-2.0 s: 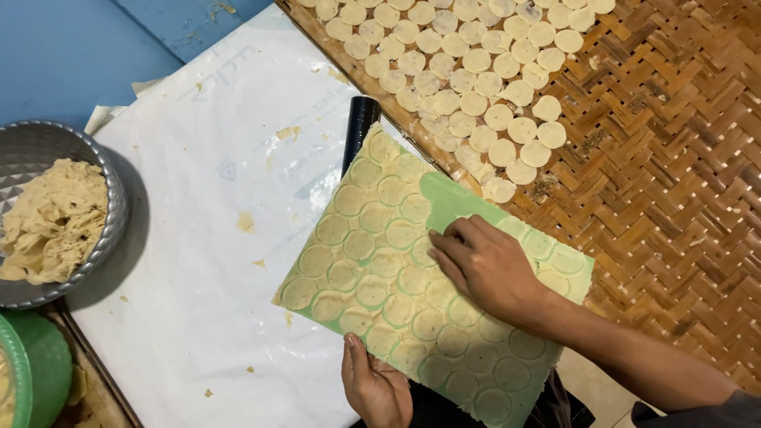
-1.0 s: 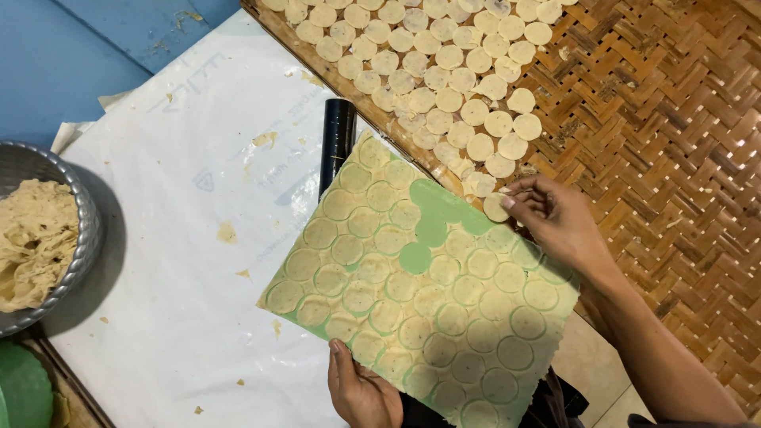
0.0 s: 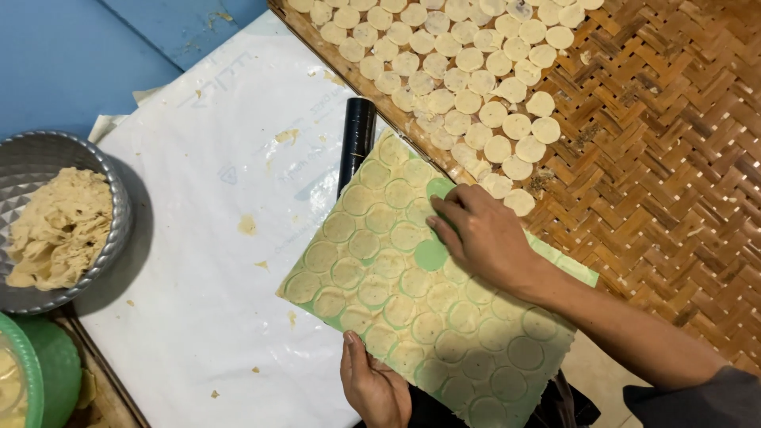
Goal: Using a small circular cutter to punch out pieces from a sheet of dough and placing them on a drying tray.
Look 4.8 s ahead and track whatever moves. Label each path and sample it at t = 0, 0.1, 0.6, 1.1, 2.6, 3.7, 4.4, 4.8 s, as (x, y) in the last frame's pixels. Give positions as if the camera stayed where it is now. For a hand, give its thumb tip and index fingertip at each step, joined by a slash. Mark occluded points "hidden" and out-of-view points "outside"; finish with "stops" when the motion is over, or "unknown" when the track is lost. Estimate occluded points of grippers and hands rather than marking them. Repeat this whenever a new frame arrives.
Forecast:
green plastic sheet with cut dough: (433, 283) (434, 284) (432, 286) (431, 285) (447, 276) (458, 275) stops
round dough disc: (420, 212) (421, 214) (443, 208) (539, 186) (544, 193) stops
round dough disc: (407, 235) (407, 238) (405, 238) (407, 235) (451, 208) (545, 179) (558, 166) (559, 170)
left hand: (347, 338)/(368, 310) (347, 338)/(367, 311) (345, 339)/(365, 310) (346, 338)/(365, 311) (354, 318)/(379, 294) (361, 312)/(384, 290) (364, 309)/(384, 285) (363, 308)/(385, 283)
right hand: (432, 221)/(435, 203) (430, 219)/(434, 209) (455, 220)/(455, 205) (552, 185)/(559, 176) (465, 226)/(451, 207) (554, 180)/(561, 173) (558, 164)/(571, 147) (479, 170)/(479, 152)

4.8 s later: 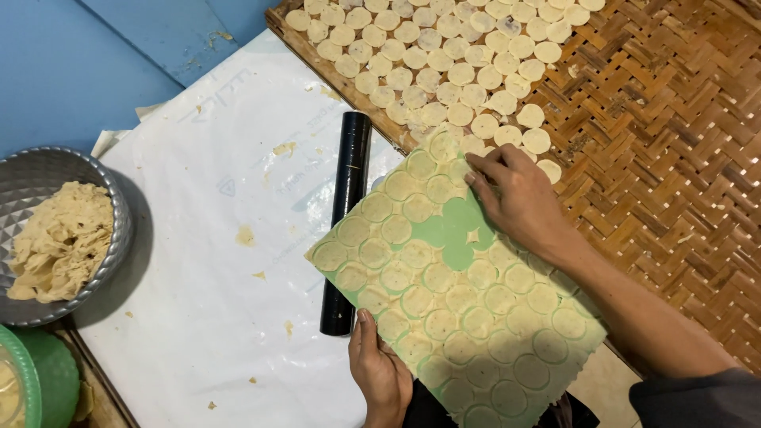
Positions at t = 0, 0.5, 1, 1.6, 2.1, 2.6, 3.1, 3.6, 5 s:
round dough disc: (460, 171) (466, 168) (475, 176) (511, 193) (532, 127) (545, 96) (546, 97) (545, 98) (554, 82)
round dough disc: (440, 189) (440, 189) (444, 187) (452, 184) (453, 184) (458, 175) (462, 168) (462, 169) (478, 167)
round dough disc: (417, 208) (418, 208) (422, 204) (427, 201) (427, 203) (433, 193) (437, 184) (437, 185) (445, 181)
round dough disc: (396, 229) (396, 230) (399, 226) (400, 221) (399, 222) (403, 211) (408, 201) (412, 202) (416, 199)
round dough disc: (444, 146) (445, 147) (450, 145) (456, 140) (457, 140) (461, 132) (468, 127) (470, 129) (479, 121)
round dough disc: (421, 165) (422, 166) (426, 163) (431, 158) (431, 159) (436, 150) (442, 142) (445, 145) (451, 138)
round dough disc: (398, 185) (400, 185) (403, 182) (407, 178) (406, 178) (411, 168) (416, 158) (421, 161) (425, 156)
left hand: (361, 316)/(382, 290) (359, 315)/(382, 291) (360, 310)/(384, 285) (358, 305)/(381, 283) (356, 304)/(380, 281) (361, 290)/(384, 269) (362, 277)/(387, 261) (368, 277)/(394, 262) (371, 279)/(396, 263)
right hand: (471, 178)/(471, 160) (467, 176)/(473, 171) (479, 182)/(479, 171) (522, 189)/(508, 189) (536, 124)/(539, 119) (550, 97)/(551, 90) (554, 99)/(563, 80) (554, 105)/(565, 81) (487, 174)/(488, 162)

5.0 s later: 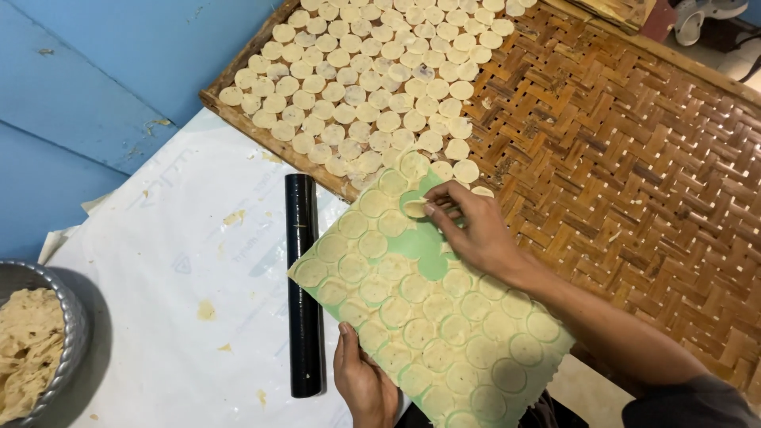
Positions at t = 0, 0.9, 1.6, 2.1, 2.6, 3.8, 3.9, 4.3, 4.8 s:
round dough disc: (415, 208) (484, 149) stops
round dough disc: (392, 224) (391, 227) (403, 224) (402, 225) (452, 226) (491, 181) stops
round dough disc: (372, 244) (372, 247) (384, 244) (385, 244) (386, 245) (387, 245) (387, 245) (385, 247) (404, 237)
round dough disc: (392, 183) (389, 188) (406, 184) stops
round dough disc: (372, 203) (371, 207) (386, 203) stops
left hand: (342, 329)/(365, 308) (345, 332)/(365, 310) (354, 328)/(377, 305) stops
right hand: (426, 212)/(425, 201) (493, 146)/(497, 132) (447, 221)/(443, 207) (410, 233)/(416, 223) (461, 231)/(461, 219) (448, 208)/(444, 198) (420, 235)/(418, 223) (397, 248)/(397, 243) (413, 244)/(411, 236)

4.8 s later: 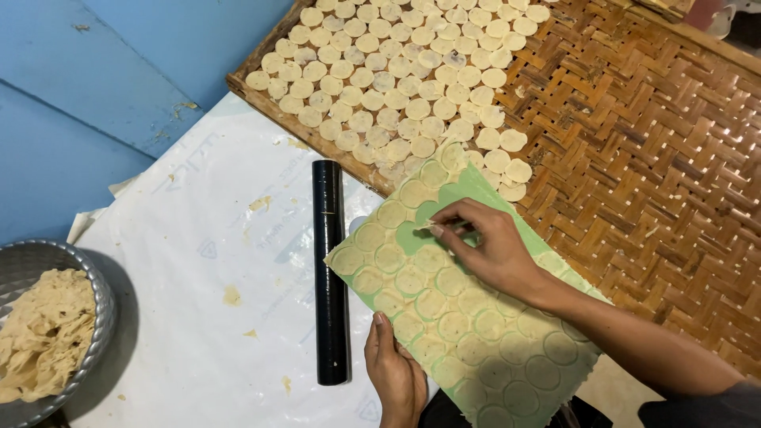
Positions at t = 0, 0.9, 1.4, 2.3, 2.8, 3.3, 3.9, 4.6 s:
round dough disc: (428, 226) (534, 151) stops
round dough disc: (452, 157) (455, 154) (455, 159) (455, 164) (478, 156) (511, 121) (501, 101) (502, 102)
right hand: (437, 234)/(434, 226) (544, 149)/(545, 139) (466, 168)/(466, 150) (446, 176)/(459, 163) (487, 158)/(488, 151) (520, 120)/(520, 118) (508, 97)/(511, 92) (475, 145)/(477, 140)

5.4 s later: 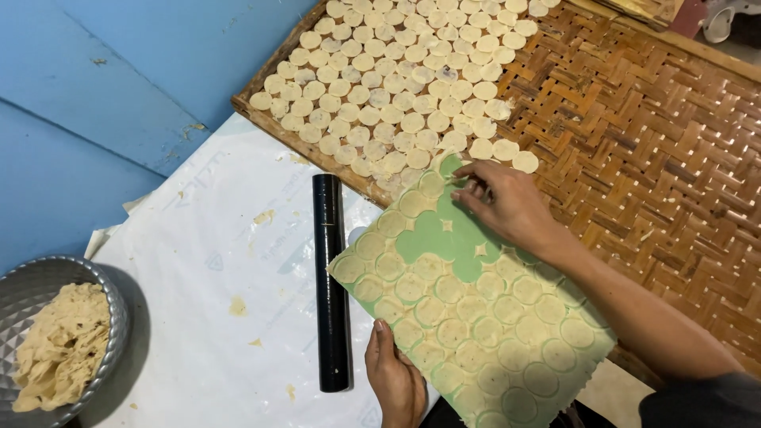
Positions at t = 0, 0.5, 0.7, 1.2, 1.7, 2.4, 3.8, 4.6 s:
round dough disc: (430, 184) (433, 182) (432, 182) (436, 187) (457, 198) (480, 253) (519, 125) (506, 130)
right hand: (457, 197)/(458, 174) (453, 193)/(457, 186) (461, 191)/(465, 180) (446, 193)/(452, 184) (470, 190)/(462, 184) (488, 237)/(462, 208) (517, 125)/(522, 112) (451, 199)/(447, 187)

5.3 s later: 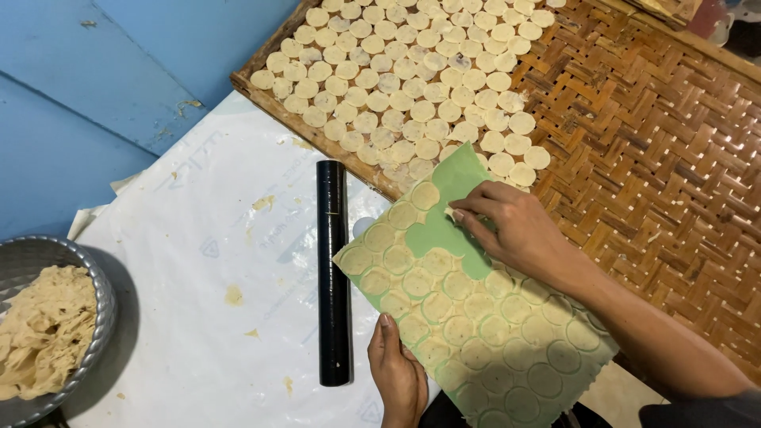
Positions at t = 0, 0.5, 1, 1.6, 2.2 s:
round dough disc: (424, 195) (428, 196) (427, 198) (427, 198) (483, 173)
right hand: (461, 216)/(457, 209) (453, 203)/(453, 181) (437, 209)/(443, 200) (434, 202)/(442, 181) (493, 174)/(495, 168)

